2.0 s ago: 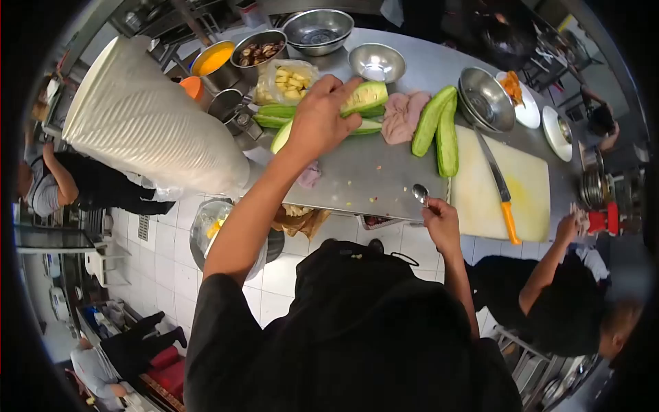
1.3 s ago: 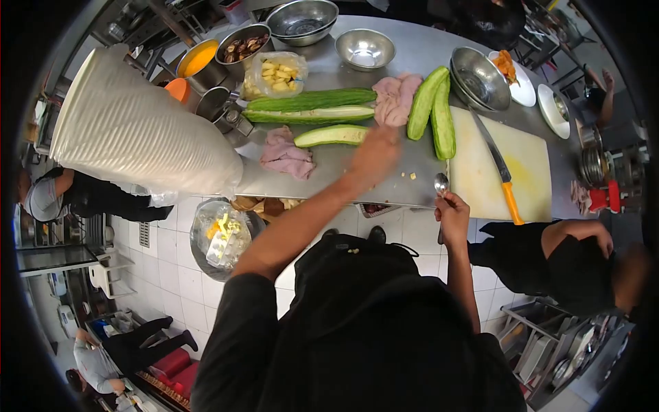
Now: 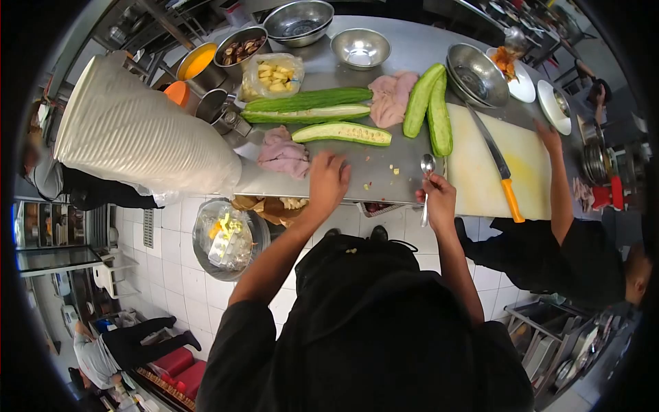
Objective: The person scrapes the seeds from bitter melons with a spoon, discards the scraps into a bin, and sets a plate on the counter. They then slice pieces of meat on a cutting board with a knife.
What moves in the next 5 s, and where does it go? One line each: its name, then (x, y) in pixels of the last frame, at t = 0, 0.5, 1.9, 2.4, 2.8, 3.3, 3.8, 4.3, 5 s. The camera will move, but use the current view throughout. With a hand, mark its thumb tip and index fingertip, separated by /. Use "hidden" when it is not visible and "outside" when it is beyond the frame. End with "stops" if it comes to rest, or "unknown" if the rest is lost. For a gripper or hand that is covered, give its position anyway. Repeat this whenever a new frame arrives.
metal spoon: (427, 175) (429, 194) hidden (280, 194) (403, 182) (423, 183) (400, 156) (398, 139) (407, 162)
shorter bitter melon half: (342, 132) (342, 132) (342, 132) (342, 132) (342, 132) (350, 131) (365, 161) (373, 154) (377, 155)
left hand: (346, 173)/(344, 159) (374, 168)/(372, 155) (208, 270)/(211, 259) (281, 220)/(288, 227) (352, 170)/(346, 154) (321, 147)/(315, 128) (354, 193)/(341, 183) (361, 176)/(350, 158) (365, 180)/(353, 161)
right hand: (425, 180)/(422, 176) (426, 199)/(423, 195) (245, 250)/(237, 231) (277, 216)/(283, 206) (410, 175)/(402, 175) (424, 191)/(417, 191) (409, 165)/(411, 163) (408, 145)/(409, 141) (393, 149)/(395, 151)

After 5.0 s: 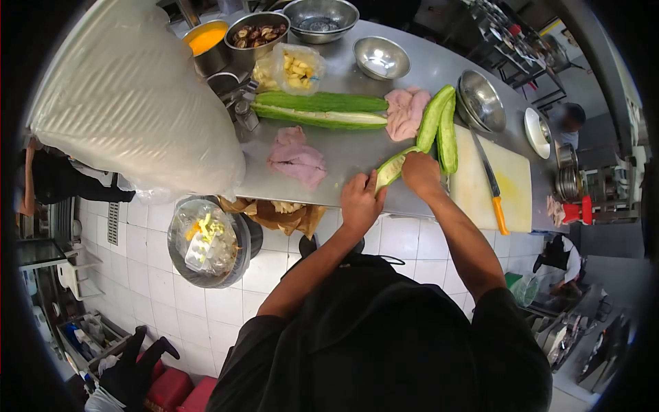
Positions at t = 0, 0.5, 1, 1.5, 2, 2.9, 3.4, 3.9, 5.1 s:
metal spoon: (423, 178) (428, 195) (424, 192) (420, 188) (412, 173) (396, 147) (388, 154) (381, 159) (412, 194)
shorter bitter melon half: (392, 168) (390, 167) (388, 154) (386, 148) (389, 144) (387, 151) (385, 153) (376, 165) (385, 160)
left hand: (383, 192)/(374, 172) (380, 192)/(372, 172) (377, 183)/(368, 163) (376, 180)/(365, 161) (378, 177)/(365, 159) (378, 177)/(366, 162) (381, 180)/(366, 166) (349, 163)/(362, 163) (337, 166)/(360, 163)
right hand: (410, 163)/(410, 165) (394, 173)/(396, 174) (396, 174)/(399, 174) (381, 175)/(385, 172) (390, 161)/(392, 159) (400, 154)/(404, 151) (398, 155)/(400, 152) (387, 161)/(388, 160) (370, 202)/(373, 199)

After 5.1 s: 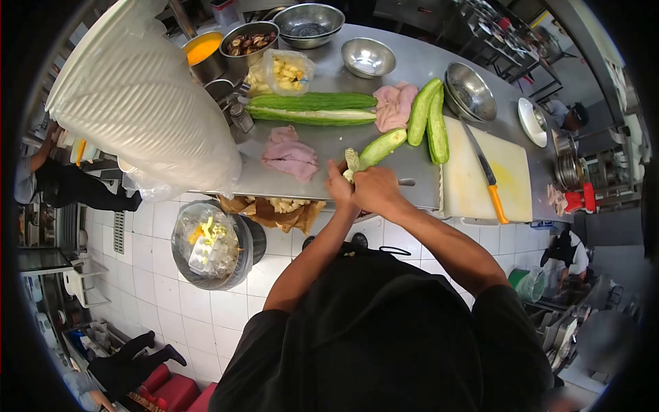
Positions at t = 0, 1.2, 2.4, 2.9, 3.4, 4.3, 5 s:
metal spoon: (402, 182) (380, 169) (371, 169) (400, 172) (391, 161) (418, 182) (378, 171)
shorter bitter melon half: (375, 152) (370, 153) (363, 153) (380, 178) (368, 170) (380, 168) (374, 166)
strip of pale melon pulp and seeds: (352, 161) (337, 146) hidden hidden hidden hidden hidden
left hand: (328, 160)/(351, 157) (335, 149)/(334, 140) (224, 238)/(229, 245) (317, 191)/(318, 189) (335, 162)/(346, 166) (350, 177)/(361, 177) (341, 168)/(361, 169)
right hand: (360, 192)/(363, 190) (384, 179)/(390, 182) (361, 160)/(366, 164) (391, 186)/(394, 187) (393, 167)/(395, 162) (385, 182)/(386, 181) (377, 179)/(380, 174)

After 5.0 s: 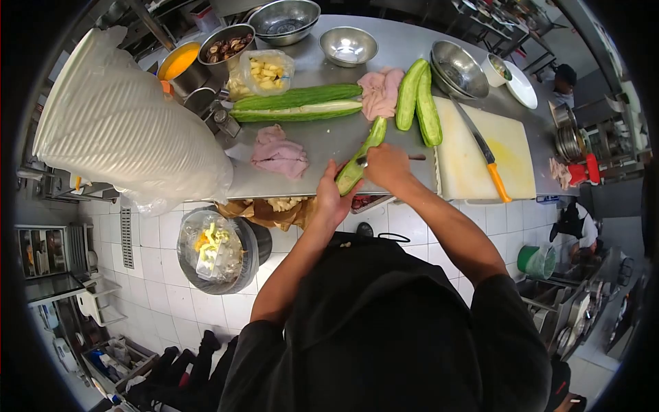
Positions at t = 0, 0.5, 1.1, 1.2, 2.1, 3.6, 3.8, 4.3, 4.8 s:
metal spoon: (369, 161) (396, 178) (401, 195) (408, 197) (305, 217) (434, 183) (430, 184) (409, 191) (404, 194)
shorter bitter melon half: (364, 156) (366, 152) (363, 148) (364, 145) (418, 92) stops
left hand: (330, 162)/(351, 160) (331, 160)/(350, 158) (323, 154)/(350, 152) (319, 149)/(348, 146) (226, 252)/(222, 246) (381, 110)/(379, 100) (327, 116)/(328, 101) (315, 120)/(316, 114) (320, 115)/(322, 106)
right hand: (368, 168)/(370, 163) (354, 188)/(358, 183) (355, 186)/(357, 187) (354, 180)/(356, 182) (318, 218)/(313, 218) (435, 188)/(433, 191) (430, 192)/(429, 196) (411, 198)/(409, 197) (407, 202)/(404, 202)

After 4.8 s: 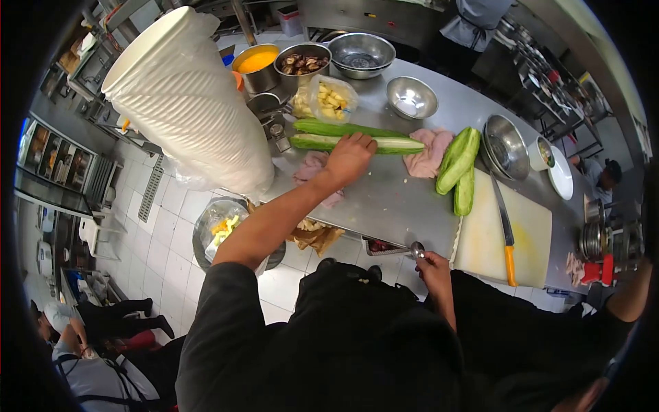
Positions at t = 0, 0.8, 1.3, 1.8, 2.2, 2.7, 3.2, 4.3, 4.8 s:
metal spoon: (418, 252) (435, 235) (414, 184) (410, 142) (397, 155) (396, 176) (414, 145) (391, 176) (425, 205)
long bitter melon half: (356, 144) (377, 183) (385, 175) (382, 178) (380, 177) (386, 179) (386, 174) (384, 174) (387, 169)
left hand: (367, 157)/(371, 149) (402, 180)/(401, 170) (369, 206)/(356, 186) (368, 209)/(356, 187) (370, 209)/(358, 187) (370, 211)/(358, 188) (373, 205)/(361, 183) stops
right hand: (418, 260)/(416, 259) (435, 242)/(431, 241) (424, 195)/(423, 191) (415, 148)/(416, 149) (402, 161)/(403, 163) (397, 187)/(400, 187) (418, 154)/(419, 155) (397, 180)/(400, 179) (389, 189)/(392, 188)

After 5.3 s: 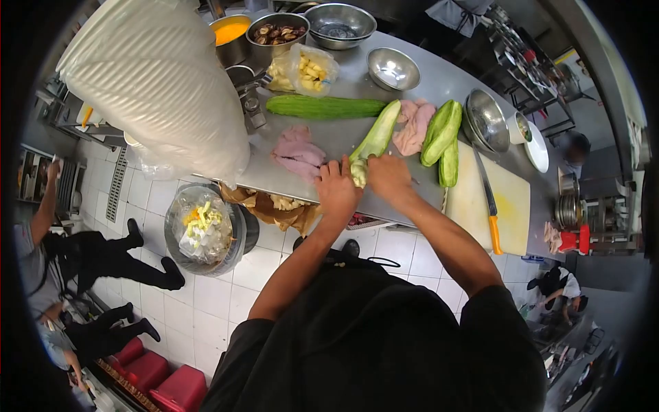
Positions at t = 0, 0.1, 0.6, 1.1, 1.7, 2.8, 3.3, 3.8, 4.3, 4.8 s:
metal spoon: (412, 182) (379, 150) (418, 169) (413, 173) (412, 183) (370, 162) (405, 175) (401, 188) (402, 192) (403, 195)
left hand: (358, 185)/(344, 158) (357, 185)/(344, 156) (357, 181)/(344, 155) (365, 181)/(345, 154) (336, 169)/(341, 169) (339, 166)/(346, 166) (340, 167)/(346, 167) (328, 174)/(345, 166) (313, 164)/(331, 156) (332, 166)/(344, 165)
right hand: (376, 167)/(378, 165) (383, 155)/(384, 155) (378, 156)/(378, 154) (375, 168)/(378, 164) (376, 169)/(377, 167) (374, 163)/(379, 160) (364, 184)/(366, 182) (354, 189)/(357, 191) (359, 175)/(354, 182) (356, 193)/(362, 191)

